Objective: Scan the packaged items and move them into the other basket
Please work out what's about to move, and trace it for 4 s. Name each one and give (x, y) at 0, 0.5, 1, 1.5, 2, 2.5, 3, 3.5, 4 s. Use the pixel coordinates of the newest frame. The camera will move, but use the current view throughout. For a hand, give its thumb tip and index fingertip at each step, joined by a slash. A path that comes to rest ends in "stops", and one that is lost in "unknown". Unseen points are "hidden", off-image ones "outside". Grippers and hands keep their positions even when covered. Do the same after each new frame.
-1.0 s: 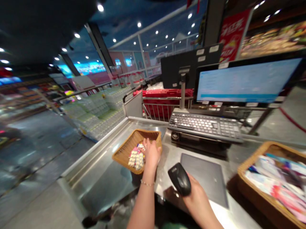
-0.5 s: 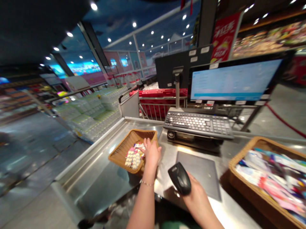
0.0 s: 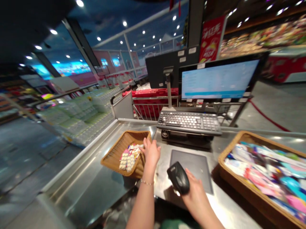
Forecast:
black handheld barcode scanner: (178, 177) (182, 180) (189, 181) (196, 181) (206, 183) (217, 187) (230, 194) (241, 202) (252, 207)
left hand: (158, 147)/(156, 142) (164, 147)/(162, 141) (172, 146)/(170, 140) (180, 145)/(177, 140) (190, 147)/(188, 141) (201, 149)/(199, 143) (217, 155)/(216, 148) (231, 162)/(232, 156) (248, 176)/(255, 172)
right hand: (182, 188)/(175, 174) (192, 196)/(182, 176) (200, 199)/(189, 178) (209, 202)/(196, 177) (218, 204)/(207, 178) (225, 205)/(217, 179) (238, 214)/(230, 188) (245, 219)/(240, 194) (257, 225)/(252, 199)

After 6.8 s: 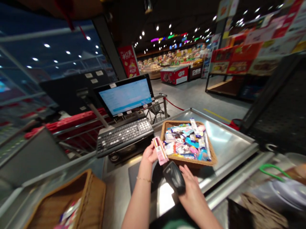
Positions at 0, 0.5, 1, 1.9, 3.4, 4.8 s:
black handheld barcode scanner: (175, 177) (172, 182) (171, 187) (161, 191) (154, 197) (148, 201)
slim pink packet with dark red stripes: (160, 151) (154, 177) (154, 174) (149, 172) (136, 178) (123, 183)
left hand: (156, 139)/(160, 142) (152, 173)/(154, 172) (148, 170)/(149, 169) (141, 167)/(144, 165) (128, 174)/(131, 171) (112, 181)/(116, 177)
right hand: (182, 189)/(174, 172) (179, 192)/(171, 177) (179, 197)/(169, 182) (166, 198)/(156, 184) (159, 203)/(148, 194) (154, 208)/(144, 197)

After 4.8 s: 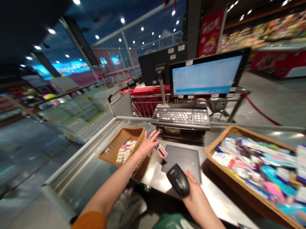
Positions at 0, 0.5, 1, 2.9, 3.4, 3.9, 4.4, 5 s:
black handheld barcode scanner: (178, 180) (176, 178) (175, 179) hidden (168, 175) (170, 174) (175, 173) (182, 172)
slim pink packet with dark red stripes: (161, 151) (157, 150) (154, 147) (138, 139) hidden hidden hidden hidden
left hand: (155, 143)/(158, 143) (150, 142)/(155, 141) (146, 141)/(151, 140) (131, 138)/(134, 134) (135, 136)/(141, 131) (143, 137)/(147, 131) (151, 136)/(157, 131) (165, 136)/(171, 133)

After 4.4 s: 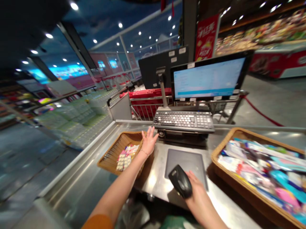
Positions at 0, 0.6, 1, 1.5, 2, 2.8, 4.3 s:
black handheld barcode scanner: (180, 181) (188, 180) (193, 179) (200, 182) (209, 184) (218, 189) (227, 193)
left hand: (153, 141)/(159, 135) (168, 140)/(173, 137) (180, 143)/(186, 139) (194, 146)/(201, 143) (206, 149)/(214, 147) (222, 158)/(232, 154) (225, 171)/(237, 159)
right hand: (184, 192)/(178, 176) (192, 191)/(186, 173) (197, 190)/(191, 172) (203, 193)/(198, 174) (212, 198)/(207, 176) (223, 205)/(216, 180) (235, 212)/(228, 187)

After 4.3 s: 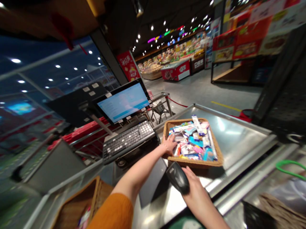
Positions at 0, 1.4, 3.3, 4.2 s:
black handheld barcode scanner: (178, 177) (177, 180) (167, 191) (165, 191)
white packet with red edge: (175, 150) (173, 150) (158, 149) (151, 155)
left hand: (175, 158)/(177, 144) (176, 157)/(174, 149) (153, 157)/(153, 143) (147, 164)/(145, 150)
right hand: (186, 188)/(177, 172) (185, 192)/(174, 173) (171, 200)/(163, 184) (169, 200)/(161, 187)

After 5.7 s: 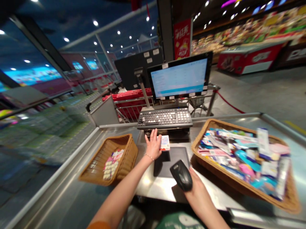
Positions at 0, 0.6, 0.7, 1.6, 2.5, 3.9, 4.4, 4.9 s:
black handheld barcode scanner: (181, 176) (177, 177) (176, 178) (170, 180) (168, 184) (165, 186) (164, 187) (162, 188)
white packet with red edge: (164, 142) (159, 144) (159, 144) (151, 147) (144, 149) (135, 151) (132, 151) (129, 151)
left hand: (159, 150)/(161, 136) (155, 151)/(156, 137) (155, 151)/(155, 138) (147, 155)/(147, 140) (141, 158)/(140, 143) (130, 160)/(130, 145) (127, 160)/(126, 146) (125, 161)/(122, 148)
right hand: (183, 184)/(177, 172) (180, 186)/(173, 174) (180, 186)/(172, 174) (172, 190)/(167, 175) (171, 190)/(165, 177) (170, 192)/(164, 178) (167, 193)/(161, 180) (166, 193)/(161, 180)

